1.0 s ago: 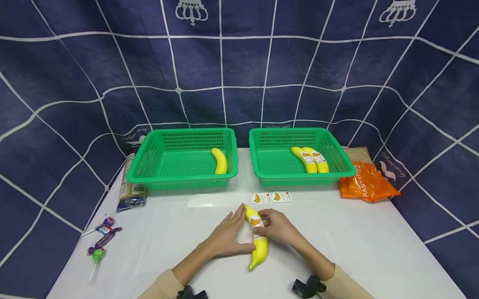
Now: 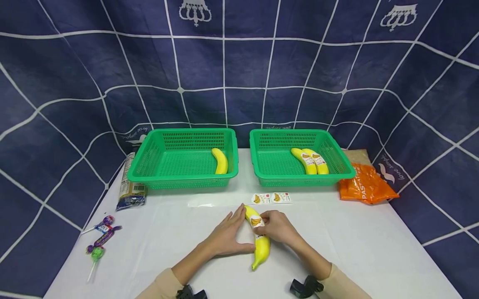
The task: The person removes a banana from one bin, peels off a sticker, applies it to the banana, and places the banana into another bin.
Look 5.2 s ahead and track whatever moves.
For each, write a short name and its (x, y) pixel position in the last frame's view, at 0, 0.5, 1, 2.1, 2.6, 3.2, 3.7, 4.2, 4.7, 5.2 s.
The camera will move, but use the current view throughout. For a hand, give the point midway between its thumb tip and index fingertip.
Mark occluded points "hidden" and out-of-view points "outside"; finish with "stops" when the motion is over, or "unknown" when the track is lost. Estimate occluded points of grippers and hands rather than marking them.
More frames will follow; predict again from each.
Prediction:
yellow banana: (262, 237) (264, 237) (264, 237) (281, 229) (302, 203) (302, 160) (295, 148) (295, 156) stops
white banana sticker: (258, 226) (260, 227) (259, 227) (276, 219) (296, 194) (297, 153) (292, 144) (293, 152) (295, 158) hidden
left hand: (248, 230) (251, 202) (261, 165) unknown
right hand: (254, 229) (255, 230) (254, 228) (271, 221) (290, 195) (294, 153) (289, 146) (292, 154) (295, 161) (296, 160)

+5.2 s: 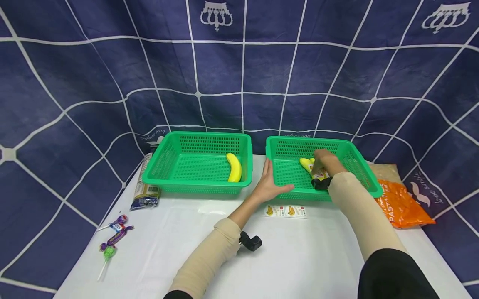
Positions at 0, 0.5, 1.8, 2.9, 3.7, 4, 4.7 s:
right hand: (315, 171) (315, 172) (311, 164) (309, 163) (310, 163) (309, 162) (284, 154)

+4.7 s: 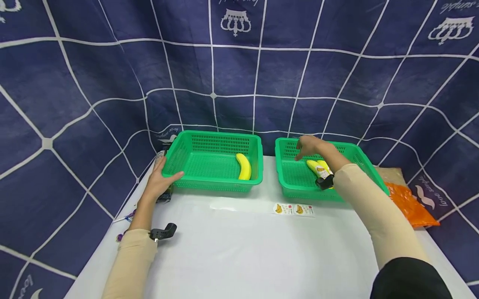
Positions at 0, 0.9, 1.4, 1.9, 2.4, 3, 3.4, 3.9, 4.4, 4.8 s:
yellow banana: (245, 166) (245, 166) (245, 166) (245, 167) (244, 167) (243, 168) (242, 165) (247, 158) (257, 156) (267, 168)
right hand: (295, 155) (242, 152) (238, 153) (237, 154) (237, 162) (237, 163) (236, 159) (241, 148) (252, 146) (263, 159)

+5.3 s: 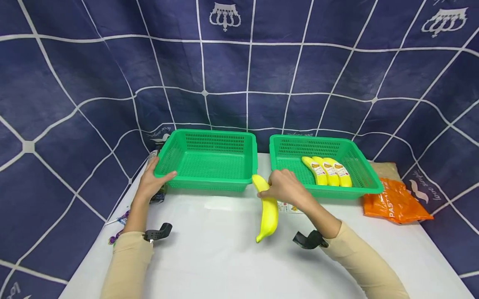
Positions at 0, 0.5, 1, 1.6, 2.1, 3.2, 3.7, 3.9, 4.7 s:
yellow banana: (269, 208) (275, 236) (275, 242) stops
right hand: (263, 199) (271, 225) (270, 234) (270, 235) (271, 236) (270, 236) (270, 236) (270, 236) (271, 228)

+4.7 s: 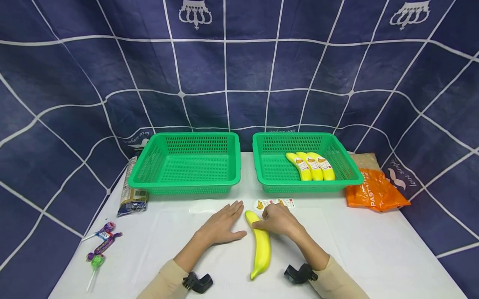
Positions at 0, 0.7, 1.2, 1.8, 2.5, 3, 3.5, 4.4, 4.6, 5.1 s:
white banana sticker: (264, 204) (264, 204) (263, 205) (263, 205) (265, 205) (272, 204) (273, 205) (263, 224) (262, 230) (262, 234)
right hand: (257, 229) (256, 206) (253, 205) (255, 207) (261, 206) (268, 203) (271, 200) (261, 216) (257, 222) (256, 227)

